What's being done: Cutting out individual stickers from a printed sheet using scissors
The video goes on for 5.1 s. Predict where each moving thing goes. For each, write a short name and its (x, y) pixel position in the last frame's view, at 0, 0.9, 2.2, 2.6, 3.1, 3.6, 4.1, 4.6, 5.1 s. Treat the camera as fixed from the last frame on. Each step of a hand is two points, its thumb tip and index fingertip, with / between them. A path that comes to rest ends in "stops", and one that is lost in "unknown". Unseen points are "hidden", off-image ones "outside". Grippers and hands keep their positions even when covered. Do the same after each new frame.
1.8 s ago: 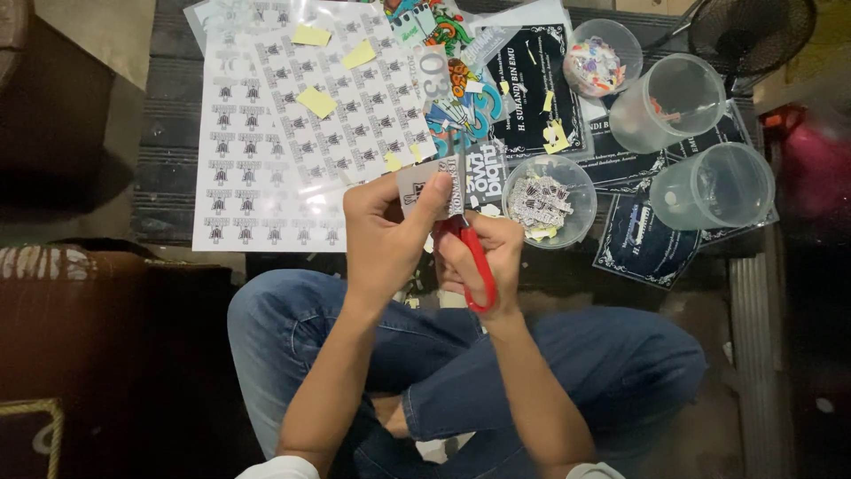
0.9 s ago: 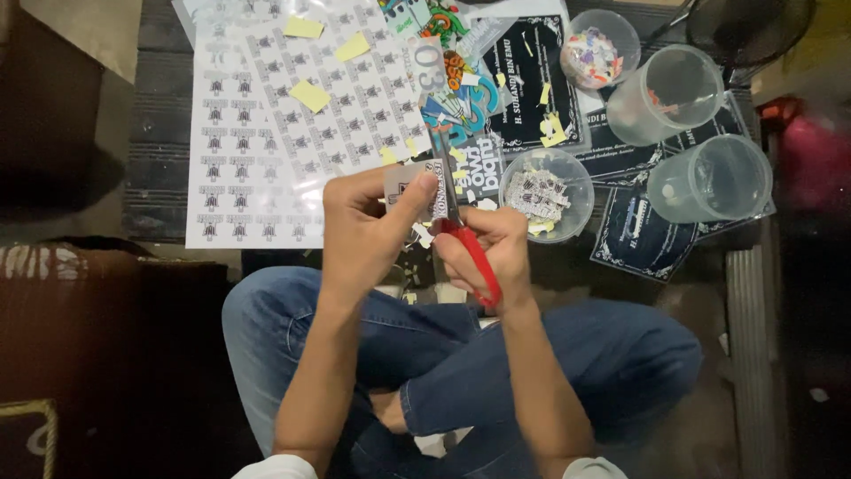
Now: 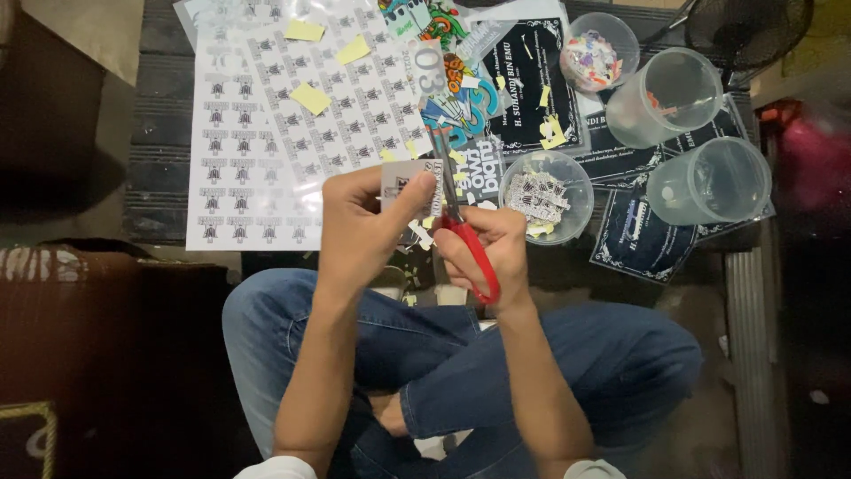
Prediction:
red-handled scissors: (451, 217) (456, 217) (459, 217) (508, 188) (504, 143) (452, 213) (451, 219) (454, 216) (459, 214)
small black-and-white logo sticker: (411, 188) (400, 175) (403, 178) (433, 180) (422, 151) (396, 140) (415, 146) (423, 145) (426, 144)
left hand: (429, 175)/(427, 198) (430, 171)/(420, 185) (430, 180)/(421, 188) (446, 187)/(440, 135) (425, 161)/(436, 197) (401, 153)/(416, 193) (415, 167)/(428, 190) (424, 161)/(433, 198) (428, 160)/(427, 212)
right hand: (433, 233)/(447, 252) (437, 233)/(436, 225) (444, 237)/(437, 229) (453, 200)/(464, 176) (459, 205)/(482, 137) (420, 254)/(428, 211) (417, 252)/(427, 215) (424, 245)/(430, 211) (431, 236)/(436, 224)

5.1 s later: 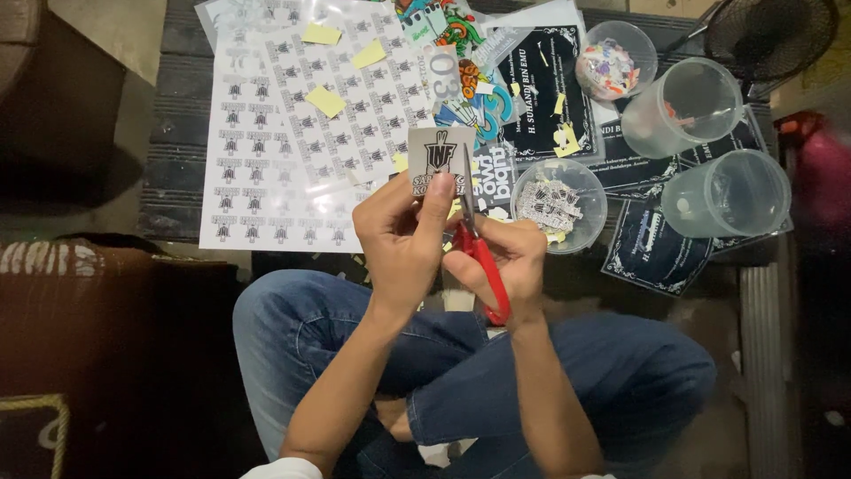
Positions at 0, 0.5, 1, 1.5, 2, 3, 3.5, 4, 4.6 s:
red-handled scissors: (471, 229) (481, 227) (475, 232) (467, 232) (467, 233) (478, 231) (477, 229) (466, 231) (451, 240)
left hand: (442, 176)/(439, 228) (458, 183)/(451, 224) (446, 183)/(448, 206) (437, 171)/(438, 205) (439, 165)/(440, 196) (463, 193)/(453, 214) (459, 184)/(455, 209) (431, 169)/(432, 202) (409, 158)/(422, 173)
right hand: (442, 251)/(448, 238) (459, 244)/(464, 264) (450, 245)/(448, 253) (446, 250)/(448, 256) (448, 249)/(449, 257) (452, 241)/(462, 278) (452, 236)/(460, 274) (445, 242)/(446, 262) (437, 252)/(437, 267)

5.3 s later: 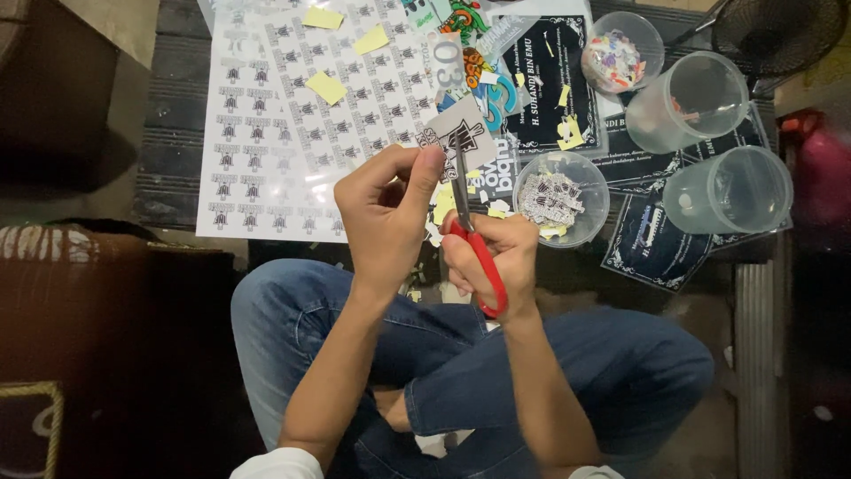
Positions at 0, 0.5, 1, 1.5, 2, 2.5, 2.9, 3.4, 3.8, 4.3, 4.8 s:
red-handled scissors: (464, 222) (474, 218) (464, 223) (459, 226) (459, 225) (460, 224) (471, 223) (482, 222) (480, 222) (484, 220) (466, 220)
small black-and-white logo sticker: (456, 140) (462, 137) (452, 142) (443, 151) (445, 153) (450, 157) (465, 156) (472, 159) (469, 160) (472, 161) (445, 168)
left hand: (439, 146)/(444, 170) (448, 153)/(449, 193) (434, 145)/(434, 181) (430, 150)/(423, 188) (430, 154)/(423, 191) (434, 157)/(429, 191) (448, 165)/(443, 200) (460, 171)/(462, 190) (453, 167)/(456, 195) (463, 168)/(462, 203) (435, 154)/(442, 179)
right hand: (442, 236)/(444, 257) (449, 231)/(453, 265) (446, 239)/(445, 254) (441, 245)/(441, 258) (440, 244)/(439, 252) (437, 245)/(437, 256) (446, 238)/(446, 254) (458, 231)/(462, 256) (456, 231)/(451, 243) (462, 228)/(458, 246) (447, 236)/(442, 242)

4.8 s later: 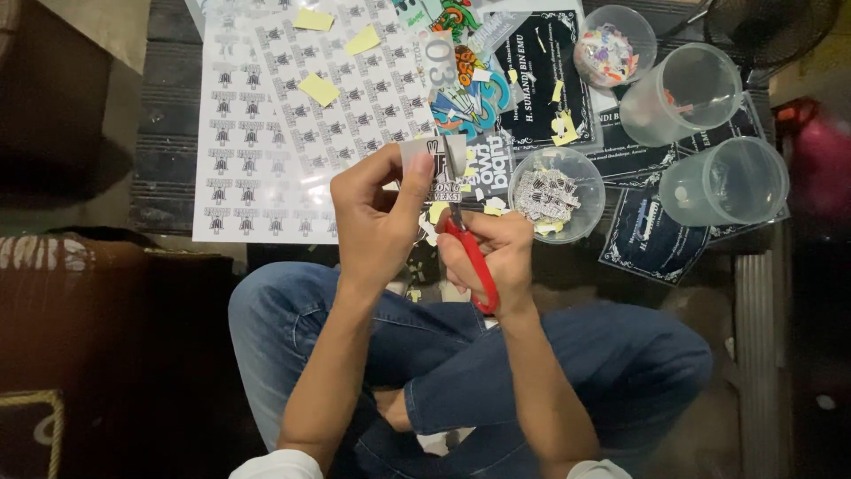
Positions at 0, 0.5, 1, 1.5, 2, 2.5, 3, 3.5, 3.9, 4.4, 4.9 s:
red-handled scissors: (457, 221) (477, 220) (462, 221) (475, 222) (481, 221) (462, 224) (458, 224) (458, 222) (464, 222) stops
small black-and-white logo sticker: (433, 169) (460, 172) (439, 178) (464, 178) (475, 179) (441, 179) (431, 181) (437, 180) (442, 185) (457, 185) (445, 185)
left hand: (423, 155)/(431, 180) (455, 173)/(458, 201) (433, 171)/(427, 207) (459, 182)/(458, 208) (458, 172)/(463, 197) (429, 156)/(439, 169) (426, 155)/(429, 164) (431, 157)/(434, 167) (438, 161)/(438, 169) (451, 163)/(456, 166) (443, 160)/(442, 170)
right hand: (439, 237)/(434, 243) (455, 233)/(461, 261) (440, 240)/(450, 262) (449, 238)/(455, 262) (450, 233)/(449, 253) (440, 235)/(453, 267) (439, 244)/(433, 247) (435, 240)/(437, 253) (438, 240)/(447, 259) (444, 236)/(446, 258) (446, 235)/(451, 250)

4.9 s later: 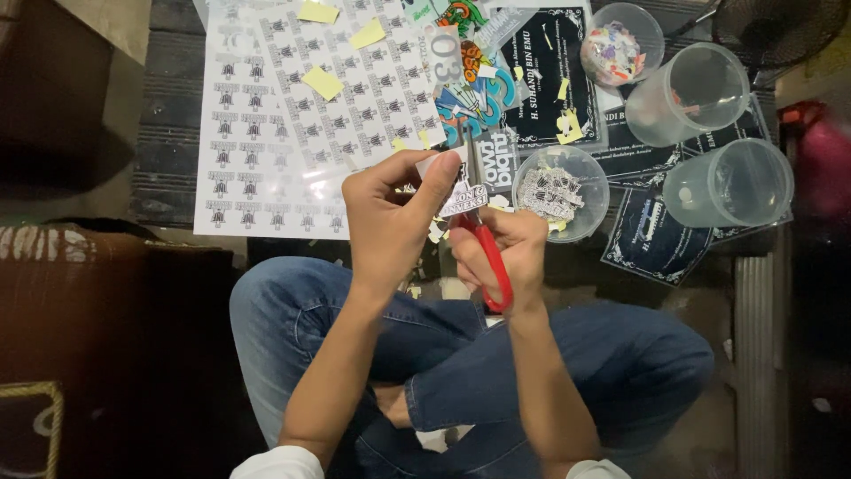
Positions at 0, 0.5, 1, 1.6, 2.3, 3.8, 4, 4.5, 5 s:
small black-and-white logo sticker: (453, 182) (446, 183) (447, 163) (414, 155) (435, 162) stops
left hand: (452, 157)/(451, 166) (447, 155)/(448, 164) (453, 159)/(455, 166) (437, 154)/(439, 150) (449, 165)/(437, 140) (440, 156)/(440, 149) (431, 152)/(436, 151) (434, 156)/(435, 152) (438, 157)/(438, 156)
right hand: (452, 233)/(457, 247) (446, 231)/(457, 252) (450, 217)/(454, 238) (454, 223)/(457, 208) (453, 236)/(454, 227) (452, 230)/(451, 240) (449, 232)/(447, 237) (446, 232)/(445, 246) (449, 229)/(447, 244)

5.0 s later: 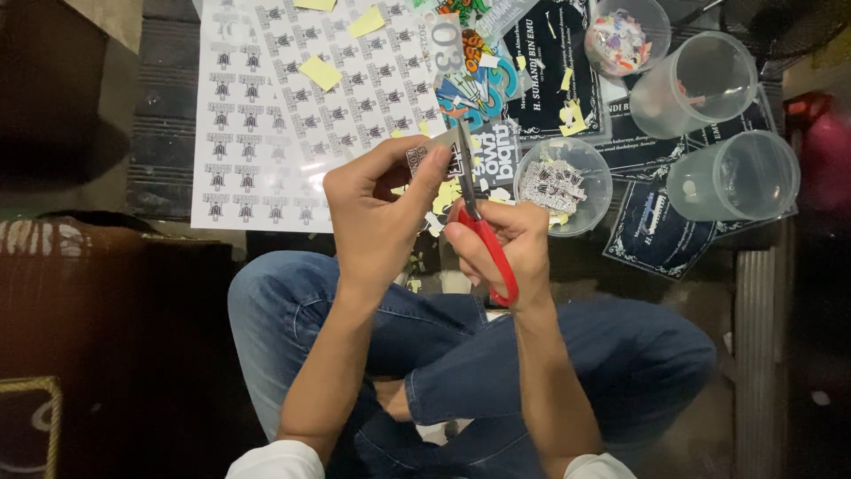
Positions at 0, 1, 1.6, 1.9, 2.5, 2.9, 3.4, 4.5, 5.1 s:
red-handled scissors: (472, 212) (478, 212) (490, 213) (484, 213) (471, 213) (471, 212) (468, 214) (511, 180) (569, 177)
small black-and-white logo sticker: (435, 156) (464, 184) (485, 187) (473, 184) (437, 174) (437, 173) (424, 170) (440, 218) (430, 155)
left hand: (440, 150)/(440, 149) (460, 166)/(460, 160) (468, 169)/(470, 177) (455, 163)/(461, 166) (436, 146)/(450, 153) (437, 144)/(447, 155) (440, 146)/(443, 156) (456, 187)/(469, 185) (453, 150)/(450, 179)
right hand: (451, 224)/(449, 240) (456, 224)/(461, 240) (458, 225)/(468, 258) (460, 222)/(470, 255) (448, 225)/(448, 242) (448, 225)/(446, 236) (446, 229)/(445, 238) (462, 201)/(470, 180) (511, 167)/(527, 163)

